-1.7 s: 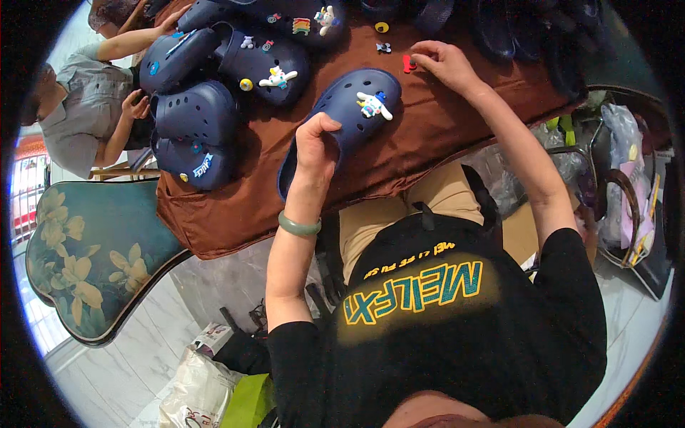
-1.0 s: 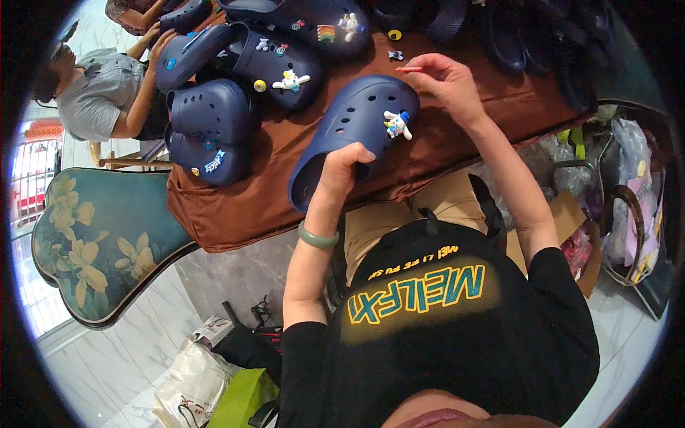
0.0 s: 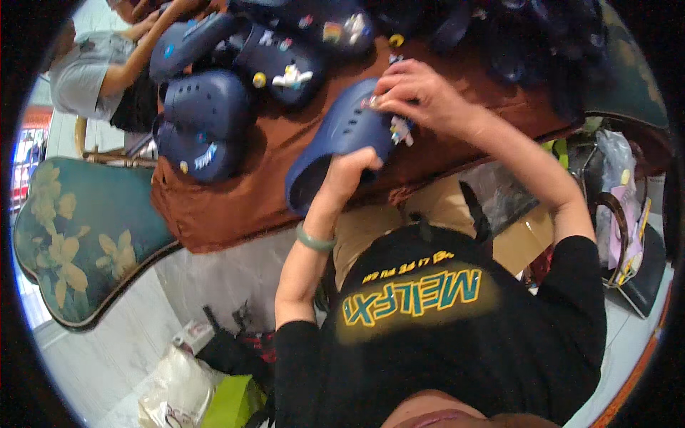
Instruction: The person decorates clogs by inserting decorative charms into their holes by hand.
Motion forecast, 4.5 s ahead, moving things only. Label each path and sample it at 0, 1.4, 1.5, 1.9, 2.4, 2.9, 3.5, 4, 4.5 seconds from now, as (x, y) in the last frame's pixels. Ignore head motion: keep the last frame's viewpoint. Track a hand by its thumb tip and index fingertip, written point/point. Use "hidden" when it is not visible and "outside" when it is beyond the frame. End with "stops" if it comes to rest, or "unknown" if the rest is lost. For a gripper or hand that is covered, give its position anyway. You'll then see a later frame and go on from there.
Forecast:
navy clog with white bunny charm: (342, 134) (351, 132) (353, 133) (356, 133) (352, 138) (332, 147) (332, 147) (341, 149) (350, 130)
round yellow charm: (396, 40) hidden hidden (423, 77) (420, 69) (346, 124) (343, 132) (353, 127) (333, 107)
left hand: (372, 162)/(377, 142) (346, 139)/(354, 133) (348, 139)/(356, 133) (355, 143)/(363, 141) (369, 156)/(377, 144) (375, 161)/(380, 135) (376, 161)/(381, 144) (373, 163)/(381, 150) (346, 135)/(362, 117)
right hand: (388, 111)/(381, 105) (375, 71)/(372, 50) (377, 73)/(373, 60) (428, 74)/(423, 68) (414, 74)/(418, 66) (358, 120)/(350, 113) (376, 131)/(355, 127) (366, 126)/(361, 117) (399, 58)/(393, 52)

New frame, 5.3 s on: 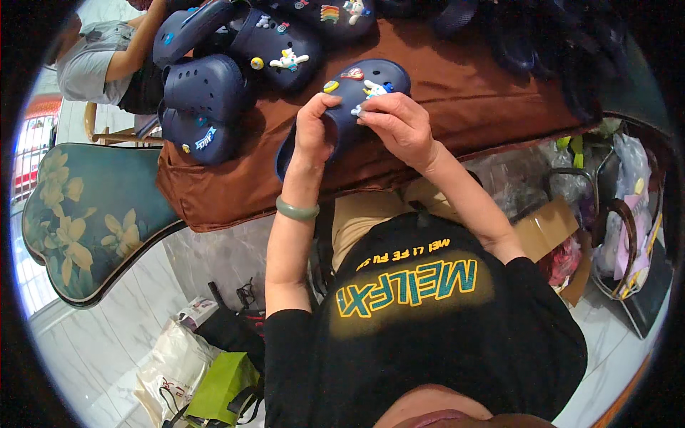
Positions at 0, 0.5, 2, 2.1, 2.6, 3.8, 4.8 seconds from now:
navy clog with white bunny charm: (345, 109) (345, 107) outside hidden hidden hidden hidden
left hand: (333, 97)/(349, 87) (333, 96)/(353, 96) (478, 180)/(492, 147) (450, 160)/(452, 139) (406, 164)/(411, 150) unknown
right hand: (370, 121)/(370, 116) (381, 141)/(369, 122) (537, 52)/(536, 34) outside unknown

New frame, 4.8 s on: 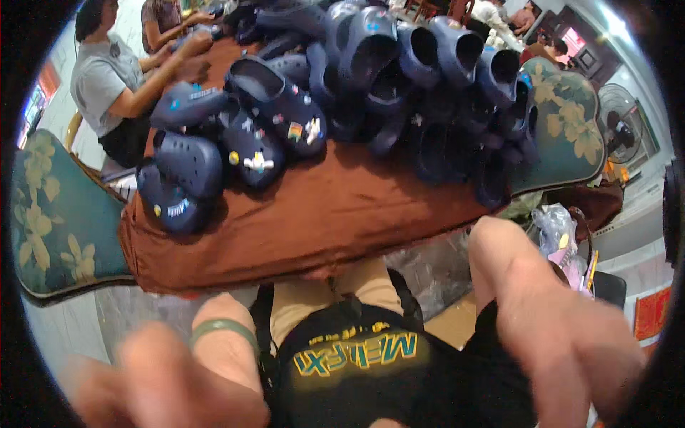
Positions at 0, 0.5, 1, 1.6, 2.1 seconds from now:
navy clog for Alice charms: (169, 203) (169, 203) (169, 203) (169, 203) (171, 230)
right hand: (546, 392)/(529, 403) (613, 344)/(611, 357) unknown

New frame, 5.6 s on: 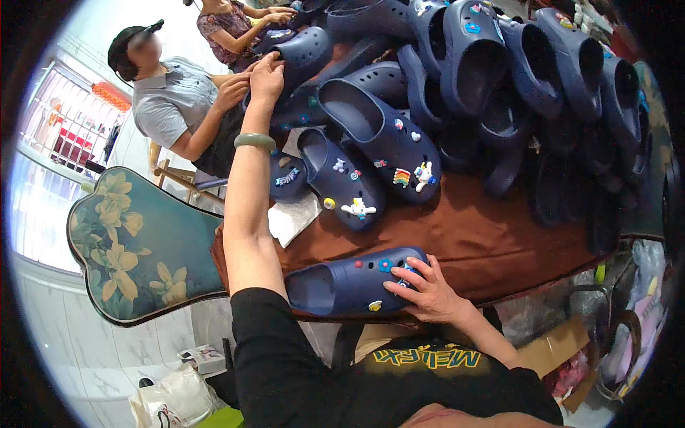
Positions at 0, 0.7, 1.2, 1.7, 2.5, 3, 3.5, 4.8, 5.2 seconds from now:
navy clog for Alice charms: (355, 285) (364, 275) (399, 268) (391, 268) (387, 273) (393, 265) stops
blue Alice banner charm: (327, 305) (327, 305) (327, 305) (439, 246) (448, 231) (453, 221) (464, 216) stops
blue flower charm: (385, 265) (385, 265) (385, 265) (385, 265) (409, 238) hidden hidden hidden hidden
yellow and white charm: (375, 306) (375, 306) (375, 306) (375, 306) (375, 306) (375, 306) (375, 306) (423, 277) (438, 268)
left hand: (282, 66)/(277, 62) (350, 297)/(344, 293) (423, 277)/(427, 267) (404, 259)/(408, 246) (405, 261)/(406, 242) (403, 265)/(403, 245) (396, 257)/(399, 243) (391, 248)/(399, 238) (396, 252)/(404, 241)
right hand: (408, 308)/(389, 287) (416, 294)/(399, 275) (465, 275)/(447, 248) (441, 258)/(427, 228) (415, 232)/(409, 223) (447, 213)/(447, 209) (439, 257)/(439, 224) (419, 274)/(423, 270) (431, 268)/(438, 261)

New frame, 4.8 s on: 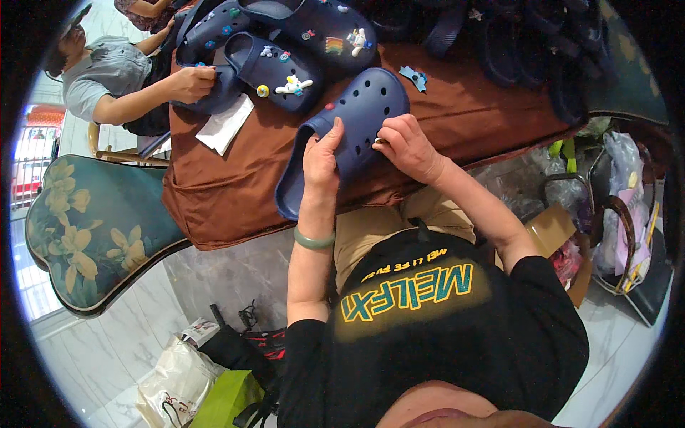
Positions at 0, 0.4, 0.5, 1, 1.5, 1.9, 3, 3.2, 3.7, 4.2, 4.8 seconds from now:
navy clog for Alice charms: (345, 134) (344, 135) (344, 135) (342, 150) (346, 136) (348, 140) (345, 138) (344, 136) (341, 137) (340, 138) (345, 135)
blue Alice banner charm: (413, 78) (413, 78) (413, 78) (413, 78) (413, 78) (412, 83) (409, 97) (397, 118) (383, 94) stops
yellow and white charm: (380, 140) (394, 128) (410, 109) (418, 106) (426, 103) (426, 103) (426, 103) (426, 103) hidden hidden hidden
left hand: (336, 118)/(344, 110) (343, 122)/(350, 112) (347, 122)/(349, 109) (359, 145)/(348, 121) (351, 137)/(345, 122) (346, 141)/(346, 130) (346, 119)/(358, 117) (347, 120)/(359, 118) (353, 123)/(362, 115) (353, 125)/(361, 116) (352, 128)/(357, 120)
right hand: (377, 147)/(379, 136) (388, 136)/(393, 127) (408, 113)/(411, 108) (335, 116)/(327, 109) (320, 106)/(323, 107) (376, 72)/(369, 71) (418, 102)/(417, 95) (403, 125)/(403, 115) (404, 98)/(396, 91) (395, 103)/(390, 87) (400, 99)/(394, 88)

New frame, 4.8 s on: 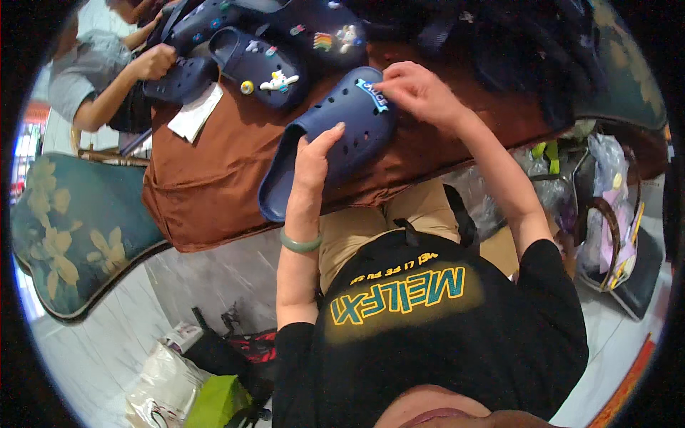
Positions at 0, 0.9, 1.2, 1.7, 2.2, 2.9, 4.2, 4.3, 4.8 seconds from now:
blue flower charm: (405, 73) (405, 73) (405, 73) (405, 73) (405, 73) (401, 72) (317, 105) stops
yellow and white charm: hidden (381, 131) (364, 140) (363, 135) (361, 130) (371, 135) stops
small red charm: (393, 57) (393, 57) (393, 57) (393, 57) (393, 57) hidden hidden (393, 54) (394, 88)
left hand: (340, 126)/(344, 118) (334, 124)/(340, 121) (336, 124)/(341, 119) (339, 126)/(345, 118) (340, 130)/(344, 121) (353, 147)/(352, 130) (336, 134)/(338, 126) (338, 130)/(340, 123) (328, 120)/(338, 120)
right hand: (389, 98)/(383, 87) (380, 137)/(387, 127) (366, 151)/(370, 142) (377, 154)/(372, 136) (377, 152)/(368, 132) (400, 83)/(401, 70) (379, 60)/(368, 49) (391, 55)/(385, 44) (395, 98)/(393, 87)

